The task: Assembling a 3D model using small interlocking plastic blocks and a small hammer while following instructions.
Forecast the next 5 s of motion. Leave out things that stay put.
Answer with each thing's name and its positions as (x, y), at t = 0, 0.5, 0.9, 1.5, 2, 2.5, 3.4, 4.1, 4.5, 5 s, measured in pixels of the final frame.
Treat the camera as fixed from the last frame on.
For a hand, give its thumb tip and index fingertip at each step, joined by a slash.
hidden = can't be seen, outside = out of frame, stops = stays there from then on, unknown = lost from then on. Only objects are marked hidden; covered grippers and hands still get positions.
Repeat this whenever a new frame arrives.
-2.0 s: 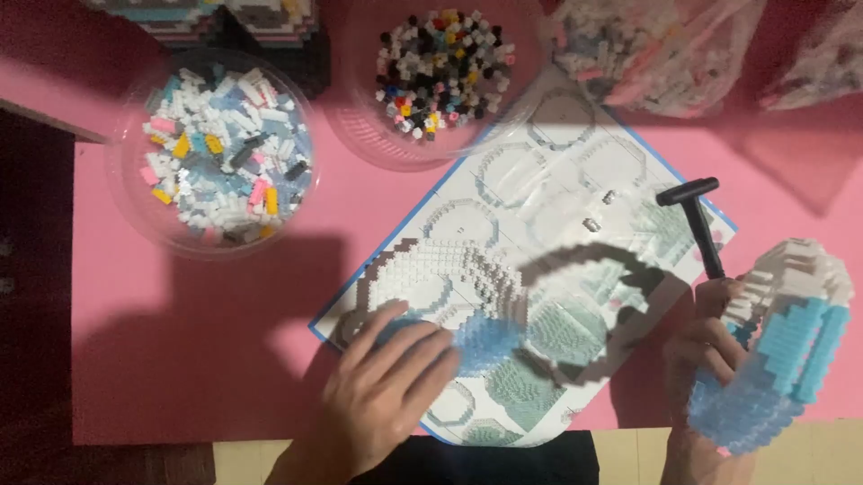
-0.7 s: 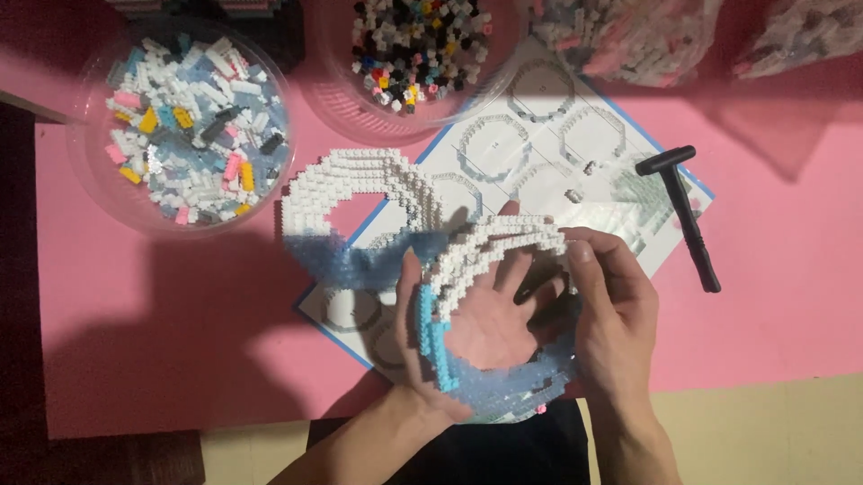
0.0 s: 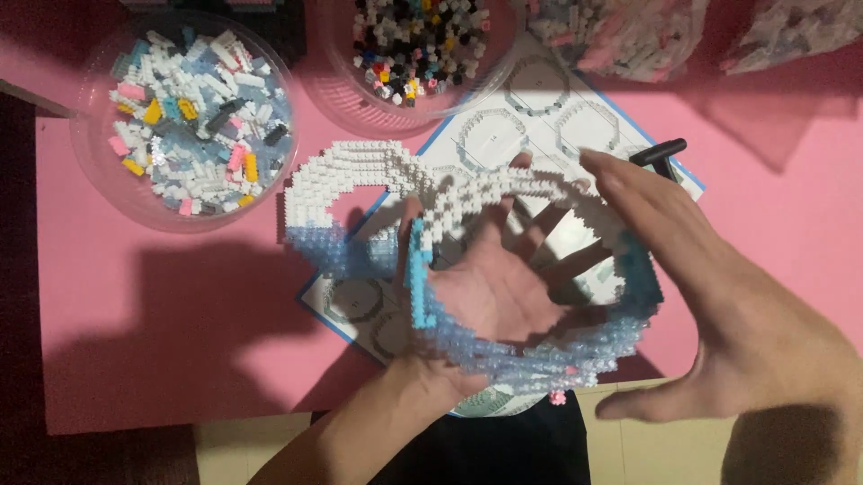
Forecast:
white, blue and turquoise block ring: (534, 280) (537, 201) (529, 178) (535, 170) (531, 171) (562, 178) (580, 219) (574, 217) (562, 206) (539, 218)
left hand: (396, 215)/(517, 206) (380, 175)/(503, 139) (351, 203)/(481, 126) (357, 183)/(476, 121) (357, 113)/(486, 96) (374, 99)/(506, 96) (363, 108)/(564, 49) (302, 173)/(482, 51) (321, 247)/(507, 106) (351, 218)/(499, 157)
right hand: (600, 419)/(609, 177) (645, 288)/(597, 50) (642, 229)/(604, 8) (655, 231)/(599, 27) (700, 289)/(574, 202) (663, 368)/(659, 160) (763, 326)/(643, 278) (774, 320)/(660, 287) (669, 389)/(633, 265) (590, 306)/(619, 257)

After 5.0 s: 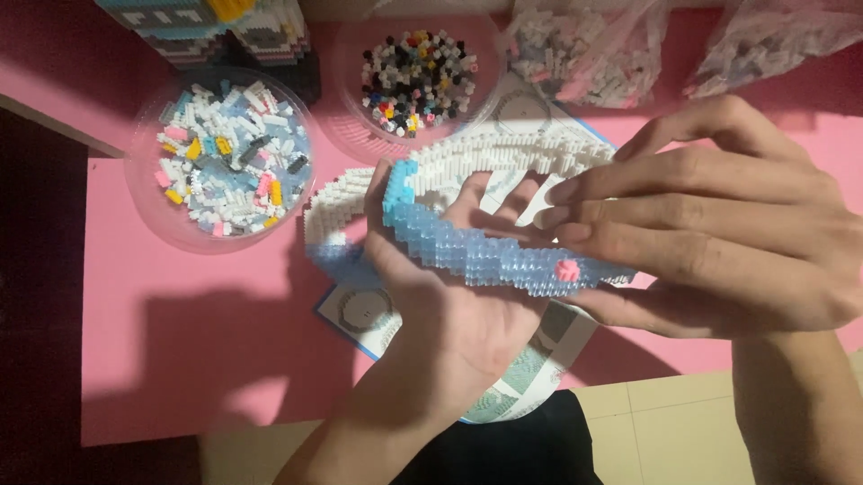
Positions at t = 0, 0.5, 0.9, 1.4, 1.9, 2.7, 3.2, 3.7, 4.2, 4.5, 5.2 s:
white, blue and turquoise block ring: (515, 216) (543, 269) (512, 295) (489, 303) (491, 303) (486, 317) (485, 316) (496, 318) (483, 316) (483, 313) (505, 311)
left hand: (359, 228)/(484, 172) (411, 310)/(376, 310) (527, 345)/(506, 278) (501, 330)/(482, 295) (499, 332)/(476, 285) (500, 347)/(482, 305) (506, 339)/(487, 306) (497, 357)/(477, 308) (501, 350)/(487, 305) (504, 350)/(493, 305) (522, 341)/(512, 294)
right hand: (553, 276)/(571, 234) (596, 320)/(592, 260) (532, 340)/(531, 295) (508, 334)/(500, 296) (504, 330)/(498, 296) (510, 345)/(501, 313) (508, 348)/(503, 312) (538, 353)/(535, 311) (511, 361)/(508, 312) (521, 355)/(516, 312) (529, 346)/(531, 298)

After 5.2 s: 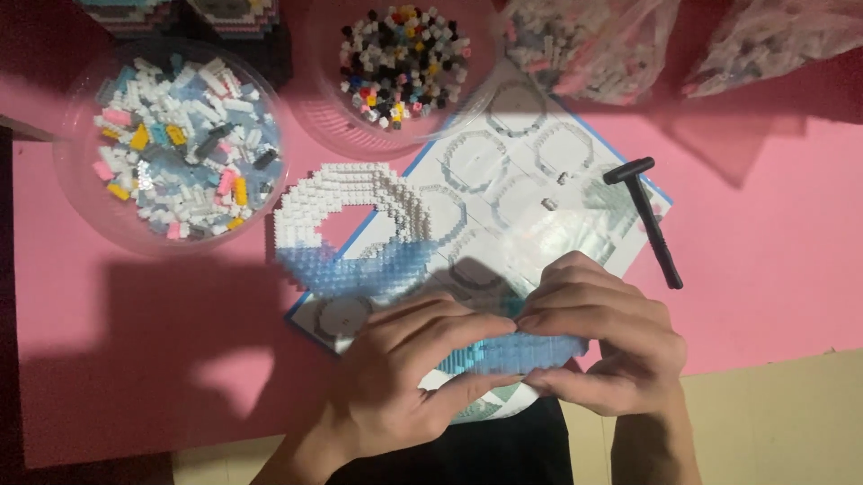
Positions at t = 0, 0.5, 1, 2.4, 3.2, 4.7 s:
white, blue and turquoise block ring: (499, 339) (484, 331) (485, 328) (499, 334) (506, 342) (494, 333)
left hand: (516, 373)/(508, 323) (504, 372)/(493, 321) (512, 376)/(503, 331) (541, 382)/(529, 326) (541, 381)/(538, 329) (545, 375)/(542, 325)
right hand: (524, 379)/(527, 325) (513, 374)/(521, 320) (517, 377)/(509, 329) (552, 378)/(532, 328) (542, 385)/(534, 331) (548, 377)/(536, 332)

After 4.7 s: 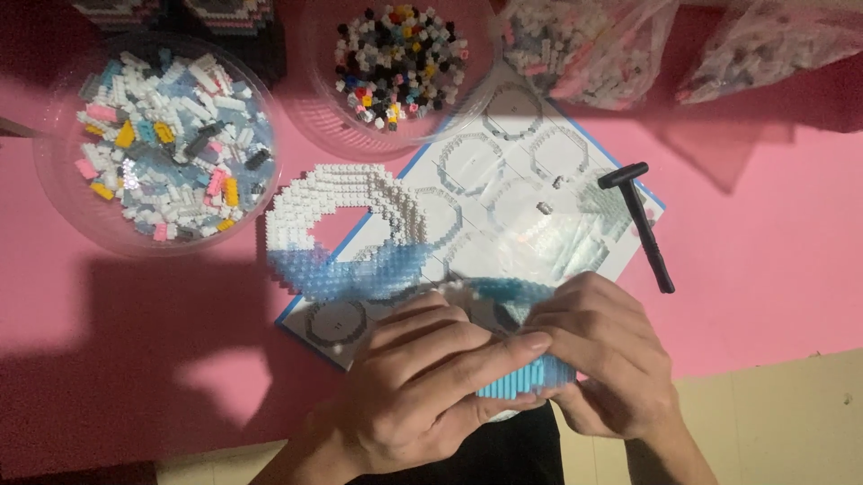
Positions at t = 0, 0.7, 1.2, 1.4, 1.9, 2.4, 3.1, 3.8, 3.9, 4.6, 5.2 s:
white, blue and turquoise block ring: (492, 339) (494, 298) (522, 332) (528, 333) (523, 328) (525, 329) (525, 320) (531, 315) (532, 317) (526, 329) (520, 353)
left hand: (544, 383)/(542, 333) (537, 371)/(524, 340) (541, 370)/(546, 326) (568, 368)/(566, 336) (551, 360)/(558, 315) (563, 365)/(559, 328) (552, 367)/(549, 316) (600, 377)/(571, 323) (586, 375)/(572, 314) (582, 374)/(557, 340) (569, 387)/(551, 331)
right hand: (546, 384)/(533, 338) (552, 339)/(543, 318) (593, 379)/(599, 318) (556, 419)/(584, 334) (566, 386)/(580, 330) (587, 382)/(593, 332) (585, 378)/(591, 324) (587, 378)/(590, 328) (590, 380)/(592, 325) (568, 386)/(575, 340) (584, 405)/(572, 339)

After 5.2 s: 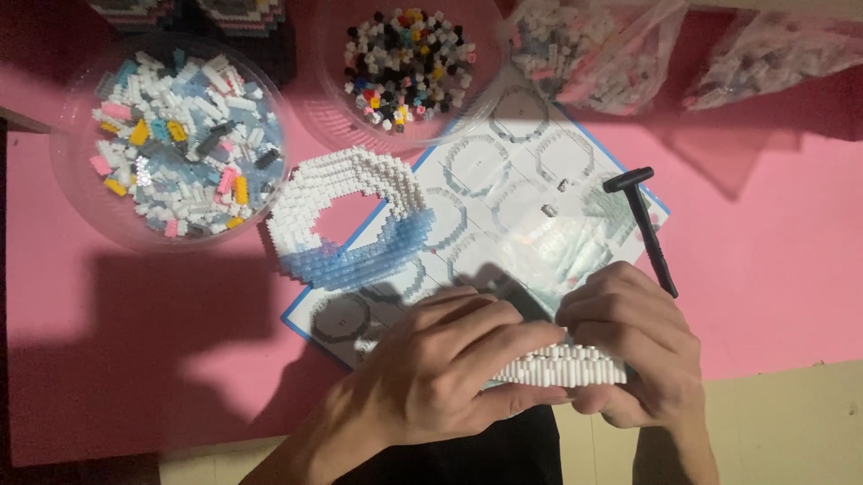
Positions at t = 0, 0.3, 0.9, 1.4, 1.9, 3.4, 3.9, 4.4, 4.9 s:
white, blue and turquoise block ring: (523, 353) (519, 354) (511, 341) (494, 340) (487, 337) (492, 275) stops
small black hammer: (646, 228) (646, 228) (646, 228) (646, 228) (646, 228) (657, 246) (648, 334) (610, 371) (626, 408)
left hand: (571, 387)/(555, 331) (554, 390)/(533, 336) (531, 377)/(522, 321) (542, 381)/(516, 340) (501, 376)/(493, 329) (548, 350)/(532, 217) (542, 348)/(531, 221) (540, 352)/(529, 221) (537, 359)/(528, 220)
right hand: (586, 405)/(575, 340) (563, 404)/(572, 348) (558, 395)/(559, 331) (525, 400)/(540, 337) (529, 398)/(534, 330) (670, 284)/(683, 281) (671, 398)/(664, 429) (629, 427)/(624, 441) (625, 440)/(627, 470)

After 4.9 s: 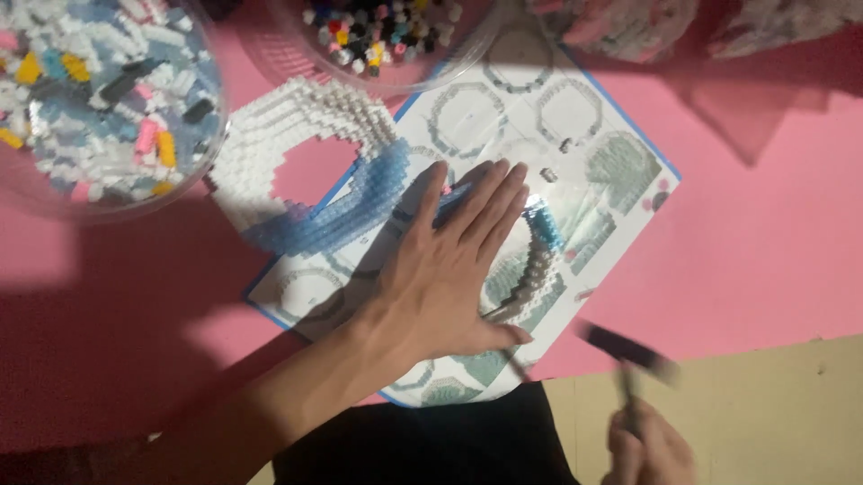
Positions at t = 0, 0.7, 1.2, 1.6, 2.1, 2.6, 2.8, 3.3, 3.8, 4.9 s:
white, blue and turquoise block ring: (483, 249) (482, 245) (481, 250) (483, 249) (479, 252) (477, 255) (475, 254) (488, 250) (501, 278) (473, 348)
small black hammer: (627, 387) (679, 331) (608, 276) (634, 343) (598, 328) (618, 344) (611, 328) (711, 266) (658, 222) (658, 222)
left hand: (534, 338)/(529, 183) (546, 327)/(527, 185) (540, 313)/(523, 184) (537, 318)/(523, 184) (540, 317)/(522, 183) (540, 320)/(521, 185) (538, 319)/(519, 185) (551, 349)/(547, 212) (487, 356)/(470, 325) (511, 383)/(492, 346)
right hand: (623, 418)/(624, 448) (644, 359)/(642, 377) (640, 329)/(642, 363) (646, 392)/(634, 415) (621, 382)/(623, 406) (624, 389)/(627, 412) (626, 377)/(639, 395) (667, 334)/(655, 360) (642, 282)/(706, 224) (501, 410)/(507, 344)

